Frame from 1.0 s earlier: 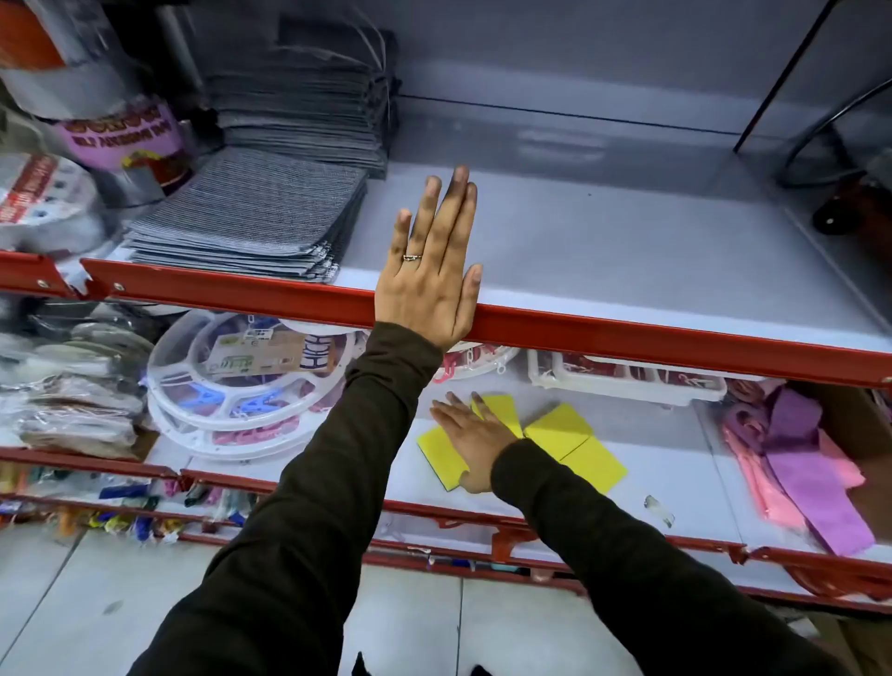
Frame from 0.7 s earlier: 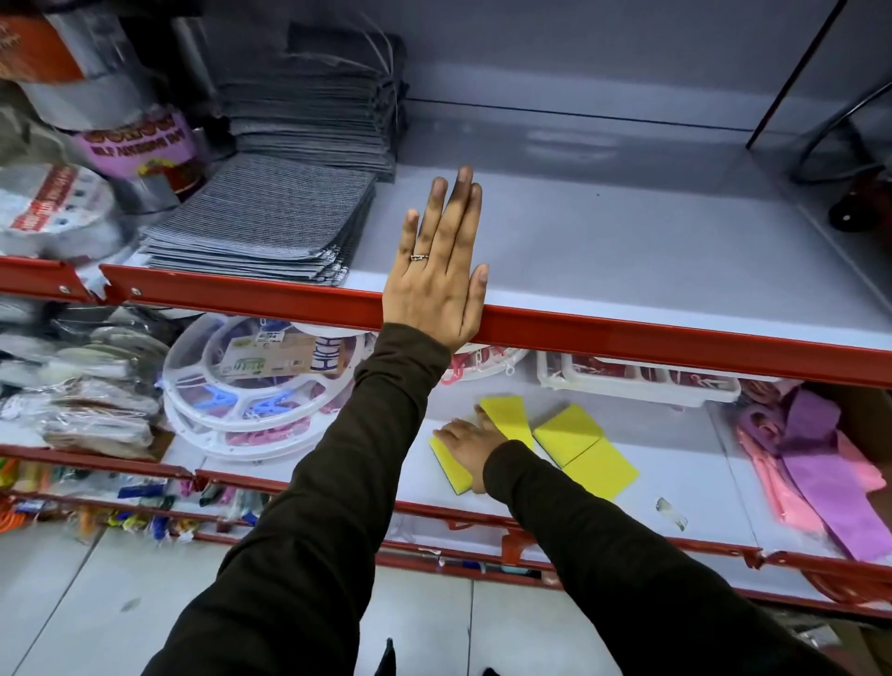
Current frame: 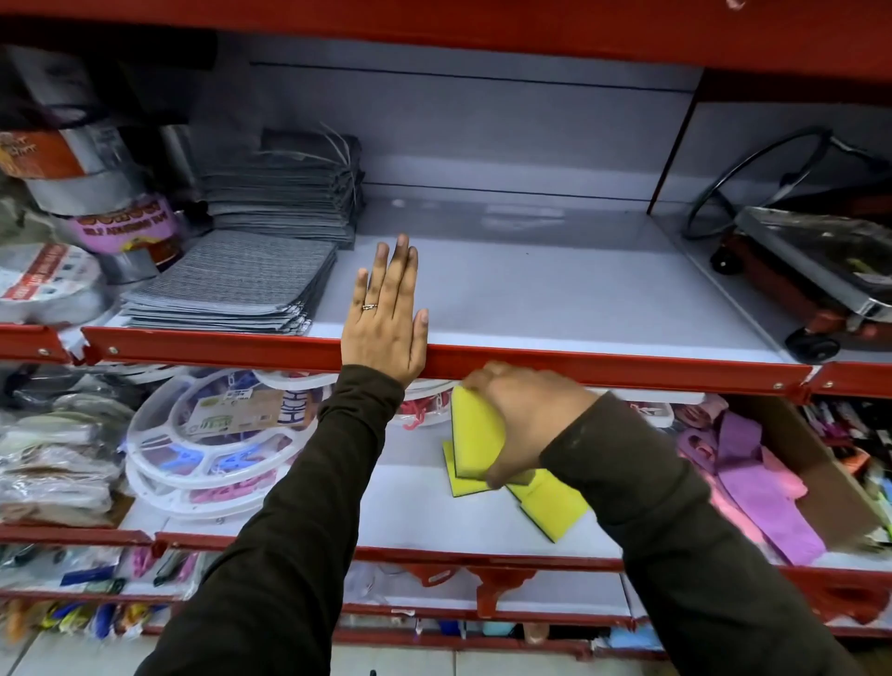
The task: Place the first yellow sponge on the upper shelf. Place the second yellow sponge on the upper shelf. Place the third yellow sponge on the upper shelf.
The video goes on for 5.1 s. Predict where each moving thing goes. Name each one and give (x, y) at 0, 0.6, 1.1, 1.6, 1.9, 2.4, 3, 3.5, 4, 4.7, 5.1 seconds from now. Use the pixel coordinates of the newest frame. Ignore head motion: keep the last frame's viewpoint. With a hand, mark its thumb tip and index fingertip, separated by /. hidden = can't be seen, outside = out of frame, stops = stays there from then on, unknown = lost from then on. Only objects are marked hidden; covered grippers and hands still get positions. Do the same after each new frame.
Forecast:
yellow sponge: (477, 431) (458, 319) stops
yellow sponge: (464, 473) (464, 473) (464, 473) (460, 467) (465, 478) (533, 336) (532, 321) stops
yellow sponge: (527, 485) (527, 485) (527, 485) (527, 485) (527, 485) (527, 485) (527, 485) (527, 485) (509, 460) (568, 377) (602, 323)
right hand: (489, 485)/(462, 383) (455, 343)/(445, 269) (510, 494)/(494, 454) (474, 493)/(457, 432) (469, 511)/(462, 446) (526, 382)/(520, 291) (528, 338)/(519, 258) (526, 474)/(531, 435) (507, 492)/(524, 430) (563, 419)/(525, 312) (603, 352)/(574, 274)

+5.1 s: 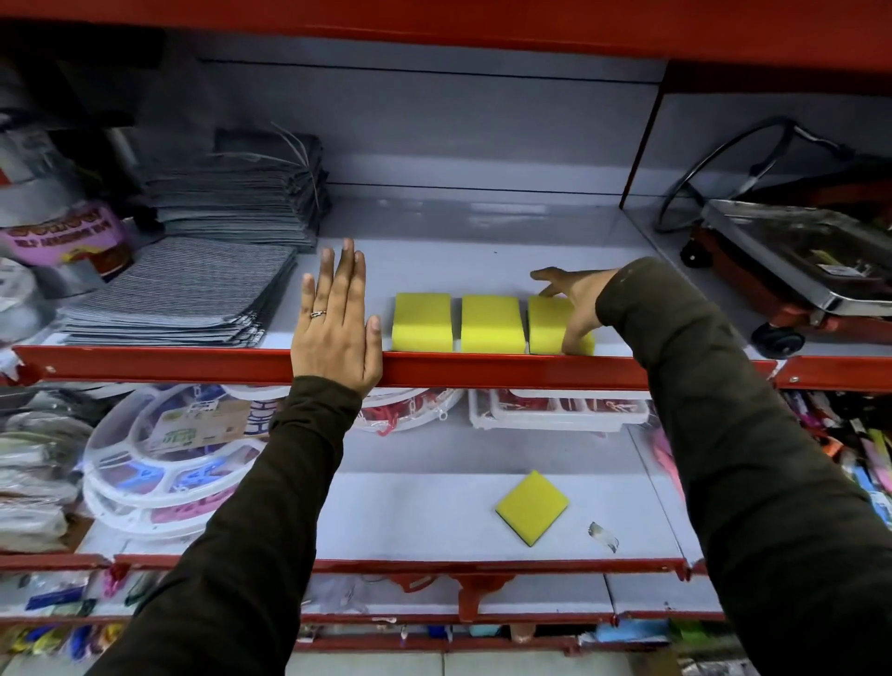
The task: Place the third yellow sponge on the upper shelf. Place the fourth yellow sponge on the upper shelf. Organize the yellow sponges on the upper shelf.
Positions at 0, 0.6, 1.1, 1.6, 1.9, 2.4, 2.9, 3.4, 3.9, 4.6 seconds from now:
yellow sponge: (557, 325) (564, 324) (564, 324) (564, 324) (564, 324) (564, 324) (564, 324) (564, 324) (578, 327) (575, 334)
yellow sponge: (531, 507) (531, 507) (523, 514) (581, 357) (622, 299) (618, 328) (622, 327) (622, 327) (626, 325) (603, 329)
left hand: (371, 310)/(348, 250) (370, 311)/(346, 251) (370, 311)/(347, 251) (370, 311)/(345, 250) (370, 312)/(347, 250) (370, 313)/(348, 252) (447, 363)/(430, 328) (467, 409)/(429, 347) (538, 382)/(505, 330) (589, 382)/(547, 344)
right hand: (566, 352)/(537, 273) (525, 478)/(534, 433) (510, 531)/(534, 479) (568, 398)/(558, 293) (619, 339)/(597, 254) (617, 354)/(584, 284) (524, 361)/(507, 321) (499, 387)/(477, 343) (582, 379)/(569, 326) (601, 394)/(587, 344)

